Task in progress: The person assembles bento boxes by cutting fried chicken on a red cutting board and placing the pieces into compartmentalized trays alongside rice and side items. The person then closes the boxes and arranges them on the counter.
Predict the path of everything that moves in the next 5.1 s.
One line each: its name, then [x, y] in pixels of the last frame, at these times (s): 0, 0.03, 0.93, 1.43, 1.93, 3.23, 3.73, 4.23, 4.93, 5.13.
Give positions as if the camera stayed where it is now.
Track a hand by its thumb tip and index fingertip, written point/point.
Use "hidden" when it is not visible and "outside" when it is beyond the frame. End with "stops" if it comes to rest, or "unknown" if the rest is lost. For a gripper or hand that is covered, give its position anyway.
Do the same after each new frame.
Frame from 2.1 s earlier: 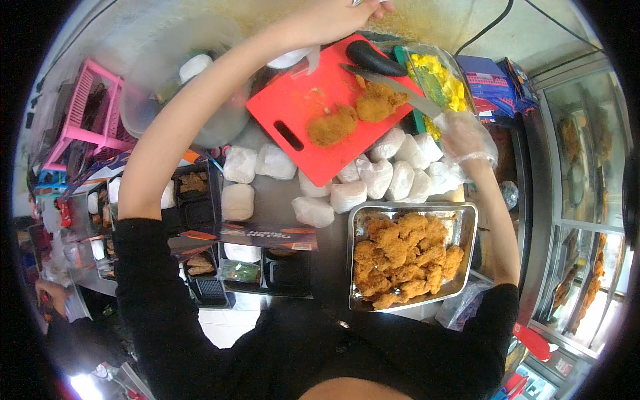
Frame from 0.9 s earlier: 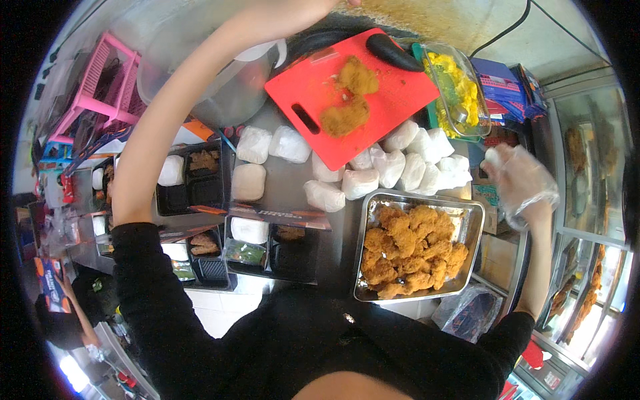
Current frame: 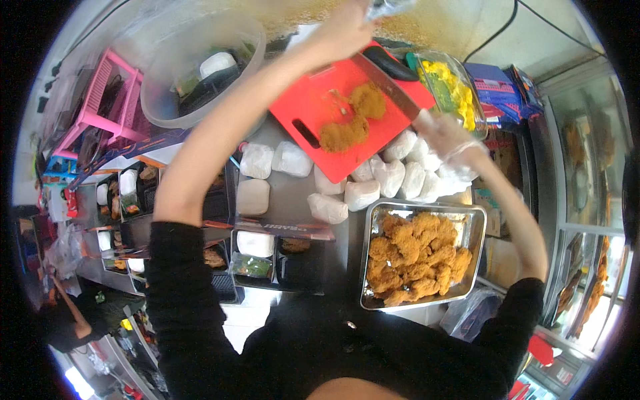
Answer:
white-handled kitchen knife: [399, 96] [397, 100] [388, 106] [379, 104] [383, 106] [368, 128] [356, 137] [363, 147] [362, 139] [356, 146]
printed paper order slips: [370, 14] [375, 14] [367, 39] [363, 43] [364, 38] [363, 51] [356, 56] [366, 63] [368, 63] [365, 79]
left hand: [368, 24]/[371, 20] [372, 29]/[372, 22] [365, 47]/[370, 34] [359, 51]/[362, 39] [360, 44]/[365, 31] [359, 56]/[362, 42] [348, 73]/[349, 57] [361, 76]/[361, 63] [360, 80]/[361, 65] [353, 89]/[357, 75]
right hand: [427, 123]/[434, 133] [418, 125]/[427, 136] [401, 132]/[405, 132] [394, 131]/[401, 131] [400, 133]/[406, 133] [385, 163]/[389, 153] [368, 179]/[370, 164] [382, 186]/[385, 174] [383, 184]/[377, 167] [362, 179]/[367, 166]

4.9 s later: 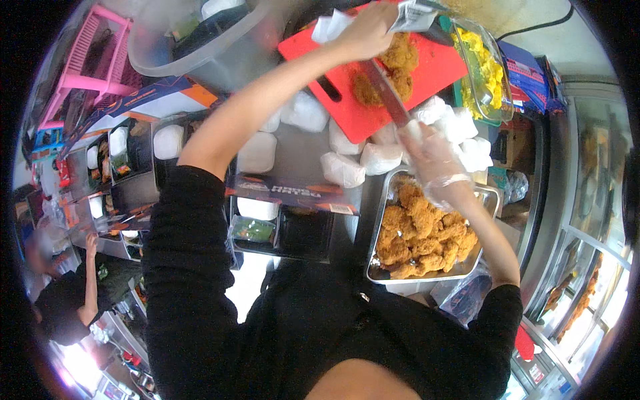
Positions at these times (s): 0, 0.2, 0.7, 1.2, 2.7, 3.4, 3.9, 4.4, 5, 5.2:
white-handled kitchen knife: [390, 99] [382, 105] [422, 89] [416, 95] [437, 42] [441, 56] stops
printed paper order slips: [402, 17] [396, 34] [426, 10] [418, 25] [123, 341] outside [147, 386] [137, 353] [106, 298] [110, 309]
round fried chicken cutlet: [399, 53] [399, 53] [399, 53] [399, 53] [399, 53] [399, 53] [399, 53] [399, 53] [399, 53] [385, 49]
oblong fried chicken cutlet: [379, 88] [379, 88] [379, 88] [379, 88] [379, 88] [377, 88] [395, 67] [137, 154] [128, 169] [128, 169]
left hand: [391, 34]/[394, 18] [381, 42]/[387, 28] [422, 21]/[427, 7] [408, 30]/[412, 16] [116, 332]/[121, 309] outside/[176, 385] [142, 381]/[137, 364] [131, 347]/[134, 338] [104, 289]/[105, 282] [105, 296]/[109, 291]
right hand: [406, 151]/[401, 131] [383, 143]/[389, 128] [437, 139]/[432, 120] [424, 125]/[431, 117] [447, 69]/[453, 64] [360, 89]/[386, 64] [410, 10]/[381, 13] [125, 167]/[138, 149] [364, 16]/[384, 16] [376, 43]/[400, 26]

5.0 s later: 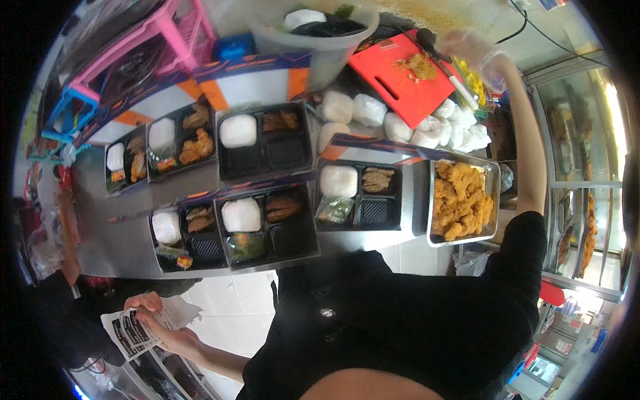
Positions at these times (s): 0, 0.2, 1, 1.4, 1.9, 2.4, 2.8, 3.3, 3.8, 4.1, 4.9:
printed paper order slips: [143, 327] [163, 334] [182, 383] [165, 341] [181, 278] [242, 346] [243, 333] [211, 306] [276, 317] [260, 323] [268, 329]
round fried chicken cutlet: [419, 68] [414, 71] [430, 62] [185, 220] [196, 268] stops
small fried chicken slice: hidden hidden hidden hidden [208, 261] [208, 261] [208, 261] [208, 261] [208, 261] [214, 258] [220, 311]
left hand: [140, 314]/[140, 306] [158, 314]/[161, 308] [177, 372]/[163, 354] [170, 332]/[171, 317] [182, 280]/[187, 266] [239, 343]/[239, 333] [237, 331]/[240, 320] [214, 301]/[212, 294] [274, 307]/[272, 304] [261, 316]/[255, 311] [270, 319]/[264, 314]
right hand: [432, 45]/[432, 46] [409, 66]/[419, 55] [427, 50]/[417, 45] [218, 220]/[192, 196] [186, 255]/[176, 234] [158, 292]/[151, 291] [156, 287]/[153, 273] [238, 324]/[232, 316] [233, 271]/[229, 265] [220, 249]/[215, 251] [230, 310]/[229, 303]

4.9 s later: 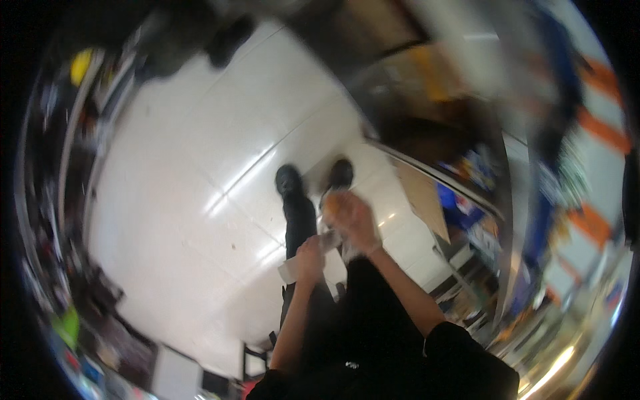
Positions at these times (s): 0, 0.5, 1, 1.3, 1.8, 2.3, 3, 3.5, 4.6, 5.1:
printed paper order slips: [305, 260] [344, 232] [431, 252] [421, 256] [413, 299] [391, 303] [405, 334] [373, 347] [404, 272] [472, 115]
round fried chicken cutlet: [562, 227] [562, 227] [562, 227] [562, 227] [562, 227] [562, 227] [562, 227] [562, 227] [562, 227] [560, 202]
small fried chicken slice: [335, 208] [494, 394] [484, 377] [484, 364] [493, 334] [494, 323] hidden hidden hidden hidden
left hand: [321, 252]/[320, 239] [342, 250]/[342, 238] [428, 261]/[423, 256] [422, 265]/[412, 259] [415, 303]/[410, 300] [396, 306]/[392, 301] [411, 333]/[407, 332] [382, 346]/[381, 342] [428, 275]/[422, 248] [487, 156]/[479, 138]
right hand: [324, 210]/[327, 197] [476, 390]/[486, 374] [479, 371]/[479, 364] [480, 360]/[480, 355] [493, 325]/[492, 321] [494, 314]/[493, 313] [503, 297]/[500, 293] [537, 343]/[539, 335] [551, 215]/[560, 187] [566, 197]/[552, 188]

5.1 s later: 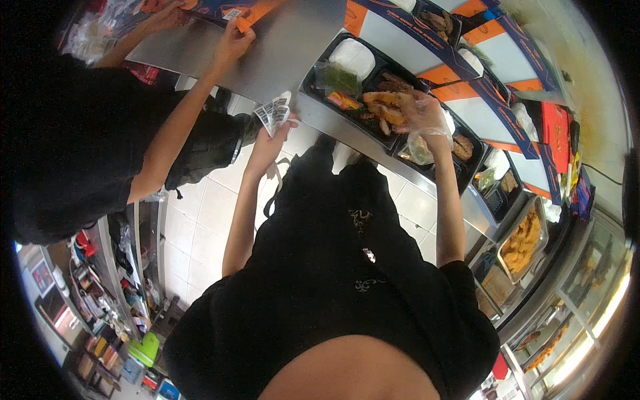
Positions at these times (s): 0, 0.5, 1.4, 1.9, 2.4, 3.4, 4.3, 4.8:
printed paper order slips: [274, 116] [274, 112] [267, 71] [228, 53] [211, 13] outside [248, 4] [250, 12]
round fried chicken cutlet: [387, 107] [381, 110] [351, 102] [312, 71] [284, 22] outside stops
oblong fried chicken cutlet: hidden hidden hidden [432, 40] [432, 40] [408, 35] [327, 18] [337, 13]
bento box with rice, greens and sauce packet: [367, 90] [367, 90] [343, 80] [297, 50] [274, 8] outside stops
bento box with rice, greens and sauce packet: [421, 19] [421, 19] [421, 19] [421, 19] [421, 19] [398, 15] [318, 2] outside
bento box with rice, greens and dark meat: [442, 148] [442, 148] [442, 148] [442, 148] [442, 148] [442, 148] [415, 92] [394, 67]
left hand: [288, 124]/[294, 116] [288, 121]/[294, 114] [280, 78]/[278, 89] [234, 56]/[235, 62] [217, 14]/[216, 23] [333, 5]/[328, 12] [261, 6]/[254, 11] [274, 7]/[263, 8]
right hand: [399, 99]/[398, 101] [394, 113]/[405, 96] [362, 102]/[360, 100] [404, 117]/[411, 107] [471, 196]/[473, 197] [463, 197]/[466, 199] [420, 133]/[433, 128] [406, 106]/[417, 101]

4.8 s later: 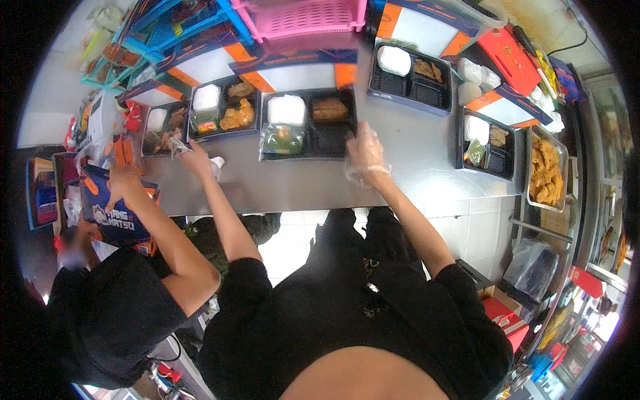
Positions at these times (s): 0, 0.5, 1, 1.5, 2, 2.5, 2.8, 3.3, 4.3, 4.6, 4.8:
white-handled kitchen knife: hidden hidden [535, 65] [535, 65] [535, 65] [535, 65] [535, 65] [535, 65] [535, 65] [535, 65] [528, 54]
printed paper order slips: [184, 149] [294, 135] [428, 136] [359, 178] [366, 189] [251, 199] [248, 194] [230, 195] [507, 116] [513, 84] [501, 45]
golden fried chicken cutlet: hidden hidden hidden hidden hidden hidden hidden hidden [565, 111] [539, 72] [538, 68]
bento box with rice, greens and dark meat: [308, 125] [308, 76] [308, 76] [308, 76] [308, 76] [308, 76] [308, 76] [308, 76] hidden hidden hidden
bento box with rice, greens and sliced meat: [488, 145] [488, 145] [473, 145] [435, 174] [422, 193] [303, 163] [296, 155] [276, 153] [306, 149] stops
left hand: [197, 134]/[191, 138] [304, 125]/[307, 129] [444, 150]/[434, 145] [373, 182]/[374, 178] [380, 199]/[367, 188] [262, 199]/[265, 199] [258, 196]/[261, 195] [242, 190]/[245, 197] [509, 106]/[501, 91] [516, 86]/[508, 74] [511, 56]/[501, 46]
right hand: [351, 142]/[359, 129] [429, 121]/[435, 116] [500, 169]/[503, 167] [460, 209]/[463, 204] [451, 225]/[456, 214] [358, 182]/[357, 159] [351, 164]/[359, 165] [355, 140]/[362, 146] [553, 114]/[548, 105] [525, 76]/[521, 62] [539, 71]/[540, 69]

